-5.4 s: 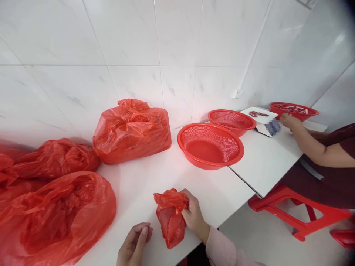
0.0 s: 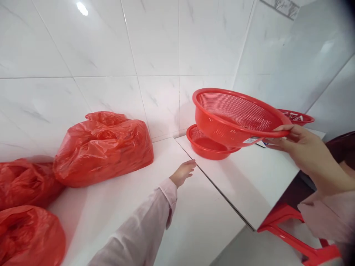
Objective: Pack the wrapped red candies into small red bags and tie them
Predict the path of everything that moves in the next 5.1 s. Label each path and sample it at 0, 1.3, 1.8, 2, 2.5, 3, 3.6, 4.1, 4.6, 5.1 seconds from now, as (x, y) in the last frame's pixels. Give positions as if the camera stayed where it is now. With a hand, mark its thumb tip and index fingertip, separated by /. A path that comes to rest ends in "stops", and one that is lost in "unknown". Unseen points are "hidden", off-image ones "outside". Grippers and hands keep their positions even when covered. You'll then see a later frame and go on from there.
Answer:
red plastic basket with white sticker: (240, 118) (186, 166) stops
small red plastic bag: hidden hidden hidden hidden (7, 245) (23, 218) outside outside outside (135, 264)
right hand: (268, 138)/(274, 131) (206, 193)/(207, 182) (194, 210)/(197, 203) (64, 258)/(63, 259) (17, 257)/(16, 258) (83, 178)/(92, 174) outside (133, 255)/(129, 233) outside/(133, 236) (143, 220)/(134, 197)

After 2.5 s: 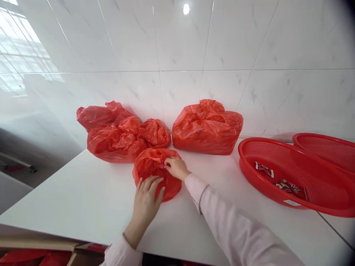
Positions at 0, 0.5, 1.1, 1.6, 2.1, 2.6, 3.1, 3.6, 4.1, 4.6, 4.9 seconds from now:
small red plastic bag: (163, 159) (187, 149) (220, 190) (209, 197) (217, 215) (240, 217) (251, 221) (249, 219) (250, 215) (244, 217) (244, 221)
handful of wrapped red candies: (280, 183) (280, 183) (280, 183) (280, 183) (280, 183) (280, 183) (280, 183) (281, 186) (271, 187) (239, 203) (231, 206)
left hand: (164, 188)/(165, 180) (162, 170)/(162, 165) (207, 194)/(207, 189) (186, 192)/(186, 177) (199, 194)/(203, 194) (206, 199)/(213, 194) (219, 200)/(221, 198) (218, 199)/(217, 196) (223, 199)/(221, 193) (213, 209)/(218, 195) (217, 212)/(222, 196)
right hand: (165, 167)/(165, 167) (225, 141)/(226, 141) (225, 192)/(220, 192) (236, 211)/(228, 194) (247, 227)/(231, 198) (277, 192)/(259, 171) (267, 170)/(262, 166) (286, 190)/(276, 181) (267, 189)/(256, 180) (255, 200)/(243, 194) (235, 212)/(233, 207)

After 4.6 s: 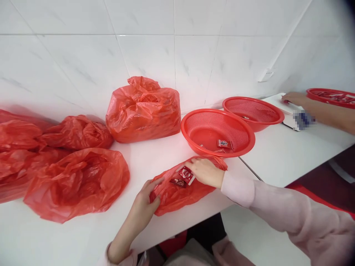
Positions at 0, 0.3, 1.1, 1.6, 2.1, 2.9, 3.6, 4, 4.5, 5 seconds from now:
small red plastic bag: (186, 188) (185, 192) (182, 192) (181, 193) (180, 193) (184, 184) (183, 186) (182, 186) (180, 193) (179, 195)
handful of wrapped red candies: (184, 177) (177, 183) (184, 176) (182, 176) (179, 180) stops
red candy packet: (224, 144) (224, 144) (224, 144) (224, 144) (224, 144) (223, 146) (216, 148) (214, 136) (183, 179) (182, 178)
left hand: (158, 196)/(164, 179) (161, 198)/(166, 179) (160, 194)/(164, 178) (160, 192)/(162, 178) (160, 192)/(162, 178) (157, 192)/(159, 178) (156, 191)/(158, 179) (155, 194)/(156, 180) stops
right hand: (195, 169)/(188, 167) (179, 188)/(179, 183) (181, 172)/(177, 172) (179, 172)/(176, 171) (175, 179)/(171, 178) (223, 155)/(219, 149) (220, 155)/(216, 149) (213, 140)/(212, 137) (179, 177)/(178, 177) (181, 166)/(176, 169)

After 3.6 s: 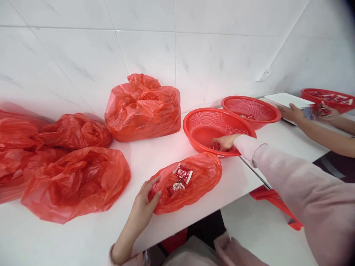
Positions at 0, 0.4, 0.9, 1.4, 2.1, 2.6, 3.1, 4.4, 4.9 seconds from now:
small red plastic bag: (185, 183) (185, 184) (183, 192) (180, 195) (179, 192) (186, 185) (185, 185) (182, 190) (186, 189)
red candy packet: (216, 146) (215, 134) (185, 176) (185, 176) (183, 178) (175, 186) (175, 186) (175, 186) hidden
red candy packet: hidden hidden hidden hidden hidden hidden hidden (196, 156) (182, 179)
right hand: (220, 153)/(215, 147) (214, 138)/(213, 135) (182, 174)/(181, 174) (184, 164)/(178, 166) (196, 175)/(188, 184) (203, 139)/(198, 132) unknown

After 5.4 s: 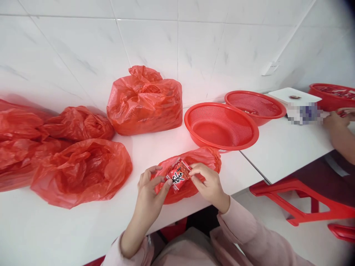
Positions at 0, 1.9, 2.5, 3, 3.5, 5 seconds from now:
small red plastic bag: (187, 177) (140, 183) (149, 191) (143, 176) (157, 187) (165, 176)
left hand: (169, 179)/(170, 184) (73, 142)/(62, 118) (154, 142)/(144, 160) (151, 144)/(155, 152) (142, 153)/(154, 145) (145, 170)/(149, 179)
right hand: (194, 173)/(190, 176) (221, 94)/(222, 97) (141, 146)/(128, 144) (156, 153)/(156, 154) (152, 148)/(142, 145) (177, 161)/(175, 163)

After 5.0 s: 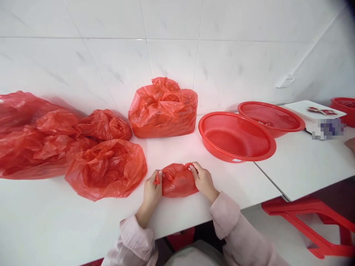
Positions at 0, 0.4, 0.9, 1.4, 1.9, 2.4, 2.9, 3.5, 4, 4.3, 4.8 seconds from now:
small red plastic bag: (178, 180) (180, 182) (179, 183) (179, 182) (179, 182) (178, 182) (176, 185) (178, 188) (174, 179) (181, 185) (183, 188)
left hand: (161, 172)/(163, 181) (165, 174)/(167, 182) (165, 175)/(167, 182) (165, 175)/(168, 181) (165, 175)/(169, 178) (157, 176)/(159, 185) (153, 175)/(160, 185) (172, 165)/(172, 162) (161, 160)/(169, 162) (167, 162)/(175, 171) (171, 166)/(178, 169)
right hand: (191, 166)/(188, 168) (190, 170)/(189, 173) (190, 170)/(189, 174) (189, 171)/(189, 175) (189, 171)/(189, 175) (197, 166)/(197, 173) (194, 162)/(194, 168) (165, 166)/(160, 163) (177, 164)/(176, 157) (179, 149)/(179, 156) (178, 163)/(177, 167)

